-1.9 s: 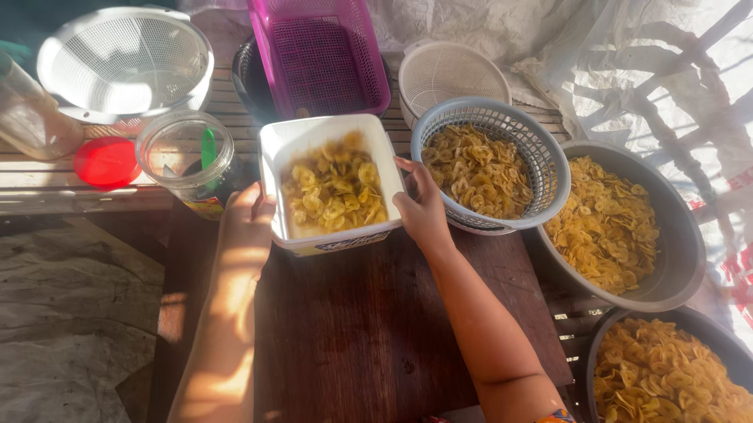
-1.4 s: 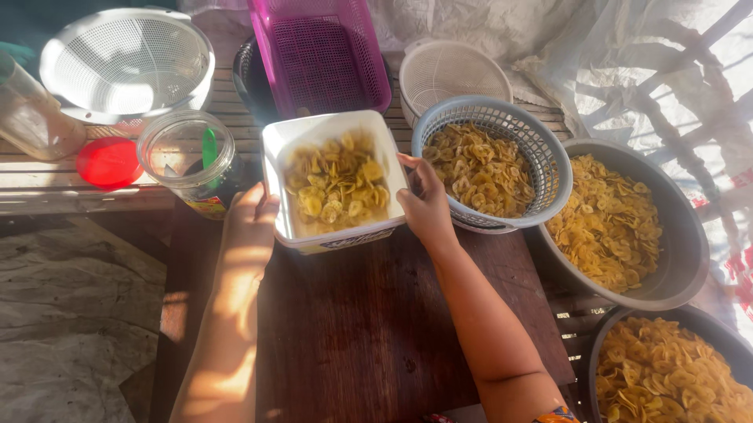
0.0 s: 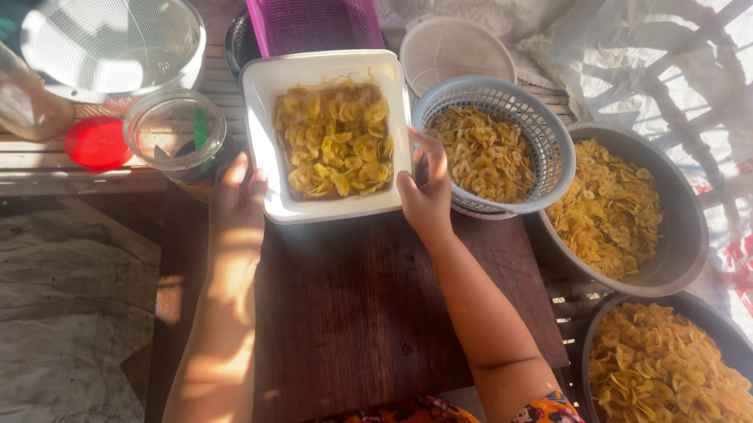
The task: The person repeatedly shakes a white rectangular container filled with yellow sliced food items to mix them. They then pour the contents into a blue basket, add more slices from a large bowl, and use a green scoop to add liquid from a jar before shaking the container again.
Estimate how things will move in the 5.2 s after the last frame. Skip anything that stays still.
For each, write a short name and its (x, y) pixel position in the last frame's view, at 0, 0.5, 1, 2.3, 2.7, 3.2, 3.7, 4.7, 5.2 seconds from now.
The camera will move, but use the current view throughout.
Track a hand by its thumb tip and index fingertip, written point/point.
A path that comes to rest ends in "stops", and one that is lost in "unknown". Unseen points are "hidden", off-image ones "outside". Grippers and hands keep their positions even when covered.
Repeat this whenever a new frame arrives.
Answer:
left hand: (262, 178)/(251, 159) (261, 179)/(250, 158) (263, 178)/(252, 158) (263, 178)/(256, 158) (261, 181)/(250, 161) (258, 176)/(245, 157) (263, 175)/(260, 160) (268, 173)/(257, 150) (267, 166)/(255, 143)

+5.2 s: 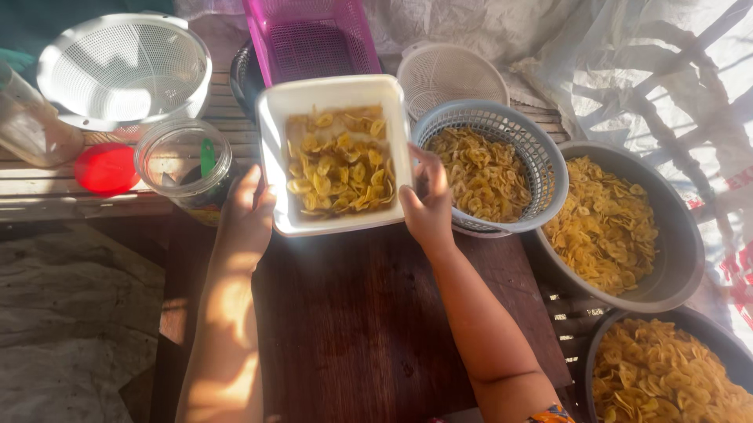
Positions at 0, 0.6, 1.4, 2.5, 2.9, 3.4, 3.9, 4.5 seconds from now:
white plastic container of yellow slices: (334, 155) (333, 179) (334, 184) (335, 164) (332, 191) (332, 182) (330, 175) (331, 186)
left hand: (270, 191)/(259, 168) (273, 195)/(274, 178) (273, 199)/(270, 184) (272, 193)/(265, 181) (271, 207)/(271, 198) (271, 201)/(269, 196) (270, 205)/(269, 198) (271, 201)/(268, 187)

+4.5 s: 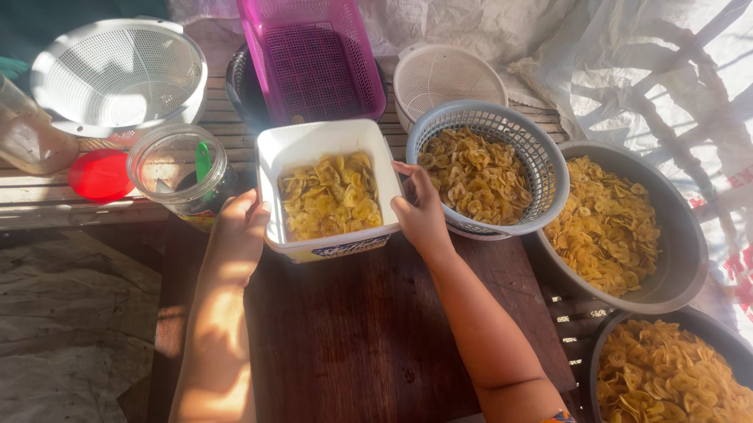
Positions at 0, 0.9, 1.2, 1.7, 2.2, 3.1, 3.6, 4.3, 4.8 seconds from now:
white plastic container of yellow slices: (329, 188) (331, 157) (330, 169) (328, 163) (329, 164) (330, 190) (330, 184) (329, 157) (330, 167)
left hand: (268, 203)/(265, 188) (264, 193)/(249, 174) (265, 205)/(256, 188) (263, 201)/(255, 184) (261, 203)/(254, 185) (269, 204)/(266, 191) (270, 208)/(269, 204) (262, 199)/(255, 182) (263, 200)/(254, 180)

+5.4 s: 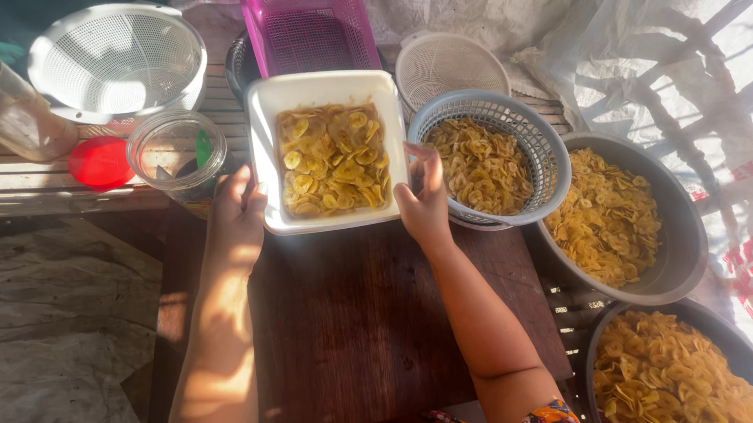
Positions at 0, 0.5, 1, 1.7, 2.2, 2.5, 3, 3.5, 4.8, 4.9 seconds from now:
white plastic container of yellow slices: (327, 152) (326, 148) (332, 157) (332, 168) (332, 180) (332, 166) (331, 176) (332, 181) (330, 172) (334, 163)
left hand: (263, 191)/(256, 174) (262, 185)/(251, 167) (266, 187)/(264, 170) (270, 189)/(263, 172) (272, 192)/(268, 180) (268, 188)/(262, 176) (269, 188)/(265, 177) (271, 193)/(270, 184) (268, 196)/(267, 185) (269, 190)/(262, 180)

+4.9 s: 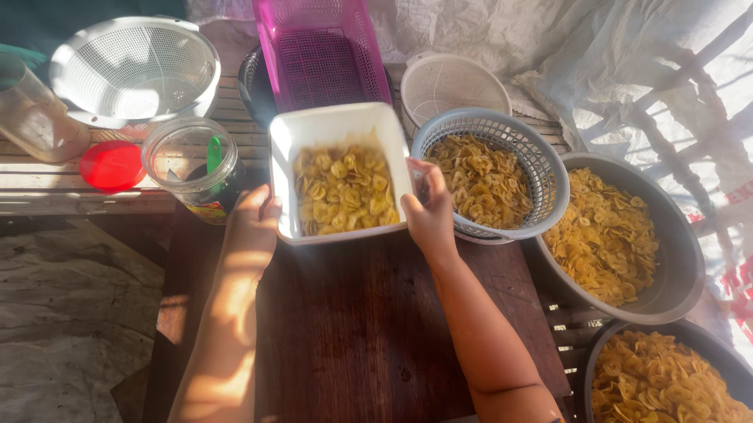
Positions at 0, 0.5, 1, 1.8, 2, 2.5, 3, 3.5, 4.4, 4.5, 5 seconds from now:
white plastic container of yellow slices: (341, 174) (337, 190) (336, 190) (335, 192) (336, 164) (336, 162) (335, 166) (335, 174) (334, 161) (331, 193) (332, 173)

